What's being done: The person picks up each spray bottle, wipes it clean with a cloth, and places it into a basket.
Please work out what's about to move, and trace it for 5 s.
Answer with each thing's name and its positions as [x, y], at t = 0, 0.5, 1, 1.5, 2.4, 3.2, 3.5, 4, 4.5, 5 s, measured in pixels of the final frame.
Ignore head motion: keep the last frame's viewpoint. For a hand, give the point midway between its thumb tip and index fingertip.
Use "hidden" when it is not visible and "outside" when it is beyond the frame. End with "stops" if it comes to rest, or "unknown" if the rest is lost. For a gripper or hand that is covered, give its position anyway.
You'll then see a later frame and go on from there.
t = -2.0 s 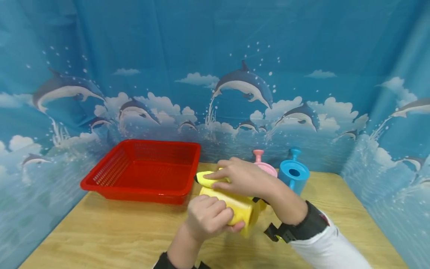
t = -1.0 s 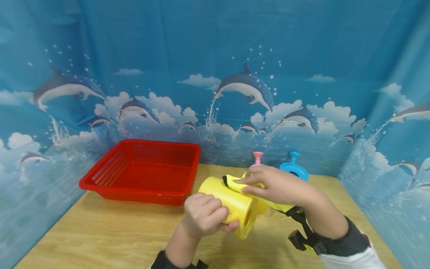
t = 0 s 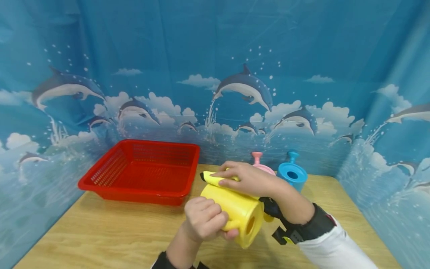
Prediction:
yellow watering can: [234, 211] [224, 204] [223, 201] [227, 205] [217, 202] [228, 208] [225, 205] [218, 202] [220, 203] [228, 207]
yellow cloth with black trim: [216, 180] [258, 196] [256, 195] [216, 175] [267, 204] [218, 177] [224, 179] [262, 206] [260, 201] [266, 202]
left hand: [227, 227] [218, 218] [214, 218] [215, 220] [203, 217] [215, 224] [209, 218] [199, 213] [204, 216] [212, 219]
right hand: [215, 181] [232, 185] [226, 180] [214, 175] [239, 188] [217, 178] [222, 180] [234, 187] [227, 184] [223, 184]

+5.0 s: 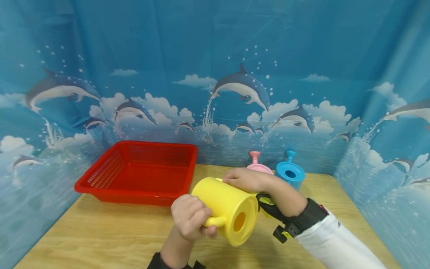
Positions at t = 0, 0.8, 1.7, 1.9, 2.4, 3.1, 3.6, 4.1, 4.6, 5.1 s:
yellow watering can: [226, 208] [208, 198] [207, 199] [207, 199] [217, 204] [214, 205] [210, 204] [204, 201] [201, 196] [189, 187]
yellow cloth with black trim: [264, 201] [271, 209] [262, 213] [262, 212] [258, 207] [269, 213] [281, 198] [280, 204] [281, 207] [282, 209]
left hand: [210, 220] [192, 207] [187, 202] [187, 203] [196, 211] [190, 205] [183, 199] [176, 195] [171, 190] [157, 184]
right hand: [221, 184] [239, 201] [241, 193] [240, 197] [229, 199] [247, 199] [266, 174] [270, 180] unknown

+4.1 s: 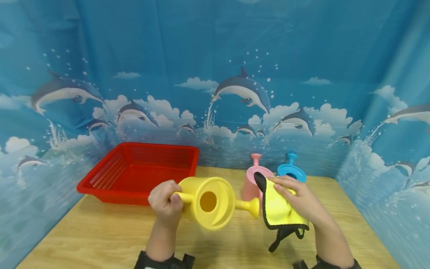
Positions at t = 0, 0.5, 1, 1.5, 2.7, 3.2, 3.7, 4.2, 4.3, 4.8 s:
yellow watering can: [204, 202] [201, 197] [190, 188] [174, 179] [145, 167] [142, 159] [132, 159] [121, 163] [120, 164] [117, 167]
yellow cloth with black trim: [281, 206] [282, 209] [282, 211] [283, 210] [285, 210] [287, 211] [289, 211] [293, 211] stops
left hand: [178, 196] [172, 191] [158, 185] [138, 181] [111, 176] [113, 166] [103, 163] [97, 163] [96, 164] [99, 165]

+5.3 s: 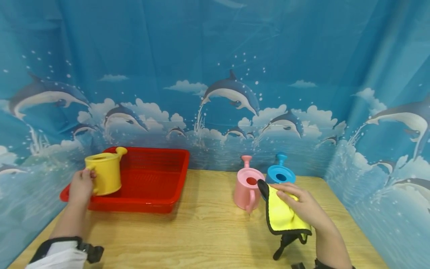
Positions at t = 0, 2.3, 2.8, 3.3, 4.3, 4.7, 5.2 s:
yellow watering can: [104, 173] hidden hidden [111, 179] stops
yellow cloth with black trim: [284, 211] [284, 212] [285, 212] [288, 211] [290, 208] stops
right hand: [272, 189] [273, 189] [274, 188] [277, 187] [280, 185] [281, 184] [284, 182]

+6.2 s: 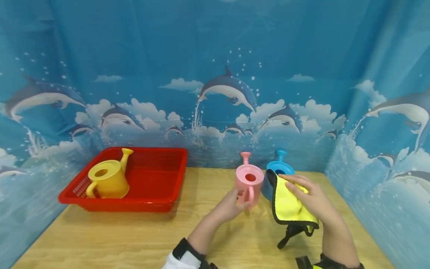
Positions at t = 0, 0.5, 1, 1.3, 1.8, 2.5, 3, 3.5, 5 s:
yellow cloth with black trim: [290, 203] [291, 203] [290, 202] [289, 203] [287, 201] [285, 199] [274, 185] [261, 182] [245, 193]
pink watering can: [249, 185] [248, 184] [248, 186] [247, 186] [247, 185] [244, 190] [236, 193] [236, 194] [225, 183]
left hand: [248, 196] [254, 202] [253, 203] [249, 198] [245, 189] [237, 183] [225, 182] [224, 182] [210, 180]

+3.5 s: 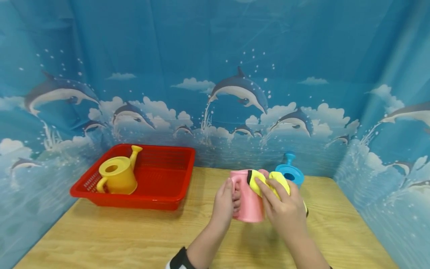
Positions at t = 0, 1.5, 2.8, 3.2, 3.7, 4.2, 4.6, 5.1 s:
yellow cloth with black trim: [272, 185] [255, 195] [261, 193] [278, 189] [254, 198] [263, 196] [280, 193] [258, 201]
pink watering can: [247, 196] [236, 184] [241, 191] [255, 203] [234, 184] [241, 189] [253, 200] [233, 182]
left hand: [234, 183] [220, 180] [223, 183] [236, 191] [212, 177] [219, 179] [232, 187] [210, 175]
right hand: [258, 185] [242, 204] [252, 198] [265, 190] [244, 206] [253, 202] [269, 193] [251, 211]

